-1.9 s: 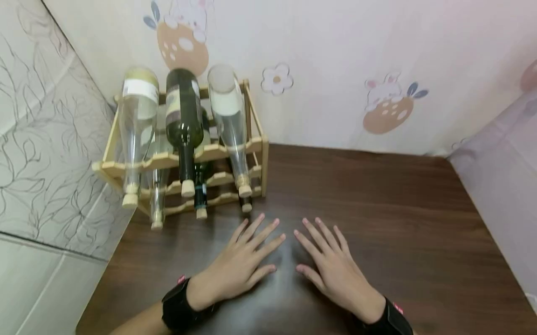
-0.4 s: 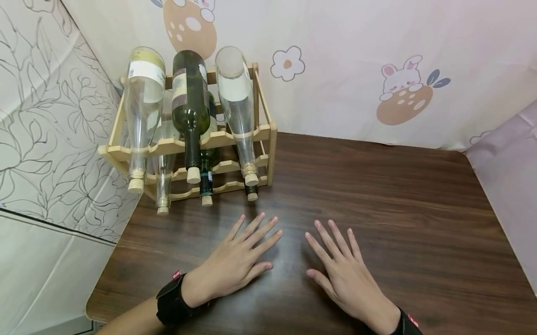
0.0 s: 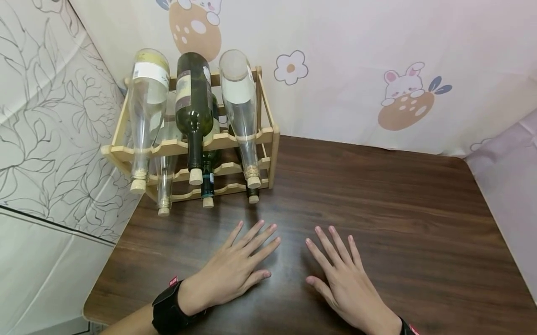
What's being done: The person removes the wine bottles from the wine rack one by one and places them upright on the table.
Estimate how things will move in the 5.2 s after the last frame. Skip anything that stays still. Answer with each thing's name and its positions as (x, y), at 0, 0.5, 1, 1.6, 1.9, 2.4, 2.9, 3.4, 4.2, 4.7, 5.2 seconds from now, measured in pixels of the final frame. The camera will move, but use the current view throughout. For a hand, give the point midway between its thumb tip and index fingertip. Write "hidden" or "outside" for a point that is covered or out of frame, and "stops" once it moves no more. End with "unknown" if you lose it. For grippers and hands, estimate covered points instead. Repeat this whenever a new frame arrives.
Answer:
clear glass bottle with cork: (241, 109) (241, 109) (241, 109) (241, 109) (241, 109) (241, 109) (241, 109) (241, 109) (239, 111) (240, 111) (249, 90)
left hand: (283, 258) (283, 260) (267, 261) (102, 138) (124, 144) (126, 148) (126, 147) (125, 149) (125, 152) stops
right hand: (315, 261) (313, 260) (316, 253) (318, 245) (319, 234) (297, 218) (270, 169) (253, 158) (248, 158) (253, 158) (272, 154)

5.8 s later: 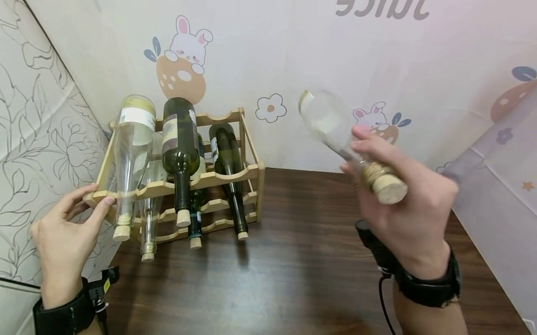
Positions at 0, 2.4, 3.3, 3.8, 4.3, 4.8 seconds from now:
clear glass bottle with cork: (340, 138) (432, 178) (432, 176) (438, 179) stops
right hand: (358, 151) (482, 144) (481, 141) (498, 130) (346, 156) (245, 192)

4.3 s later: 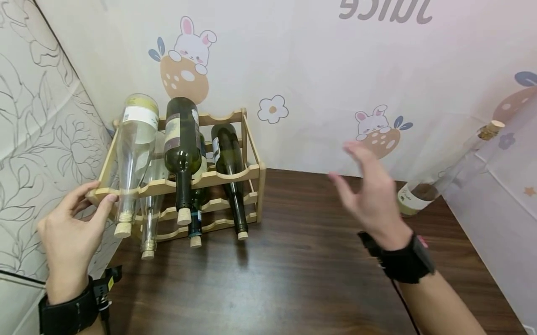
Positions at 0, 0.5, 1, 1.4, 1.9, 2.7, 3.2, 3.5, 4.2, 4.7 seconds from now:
dark green wine bottle with purple label: (183, 151) (183, 151) (183, 151) (183, 151) (183, 151) (182, 150) (183, 150) (183, 146) (228, 123) (294, 117)
right hand: (346, 158) (245, 192) (210, 197) (190, 189) (188, 188) (185, 191) (184, 193) (187, 183) (237, 147) (301, 117)

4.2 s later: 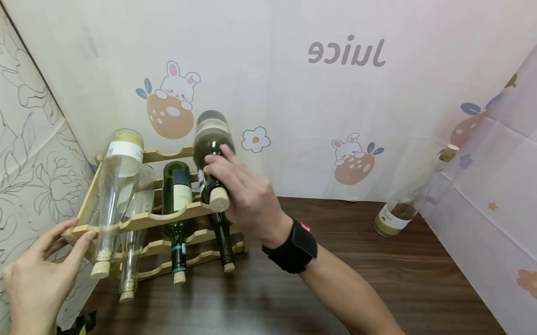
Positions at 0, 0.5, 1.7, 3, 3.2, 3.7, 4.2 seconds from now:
dark green wine bottle with purple label: (213, 152) (274, 144) (343, 171) (364, 192) (364, 193) (366, 194) (371, 194)
right hand: (221, 173) (279, 145) (358, 147) (385, 166) (385, 168) (391, 169) (396, 172)

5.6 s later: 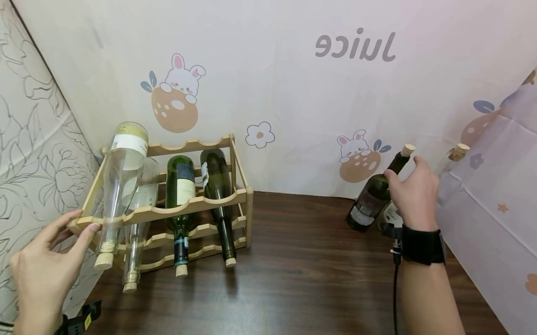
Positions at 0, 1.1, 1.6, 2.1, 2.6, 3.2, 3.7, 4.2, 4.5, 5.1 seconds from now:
clear glass bottle with cork: (122, 184) (122, 184) (122, 184) (122, 184) (122, 184) (122, 184) (121, 181) (120, 177) (124, 170) (162, 148)
right hand: (414, 161) (275, 189) (204, 227) (152, 230) (133, 219) (116, 221) (113, 220) (112, 211) (122, 197) (157, 170)

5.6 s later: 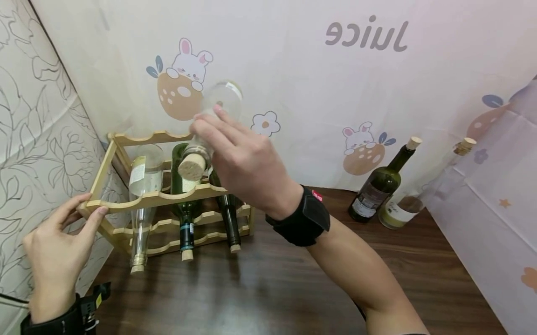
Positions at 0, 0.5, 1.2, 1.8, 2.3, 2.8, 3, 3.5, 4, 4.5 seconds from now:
clear glass bottle with cork: (211, 123) (278, 109) (311, 139) (340, 170) (342, 177) stops
right hand: (208, 130) (277, 102) (323, 115) (355, 137) (359, 147) (359, 149) (358, 149) (359, 149) (358, 149) (372, 141)

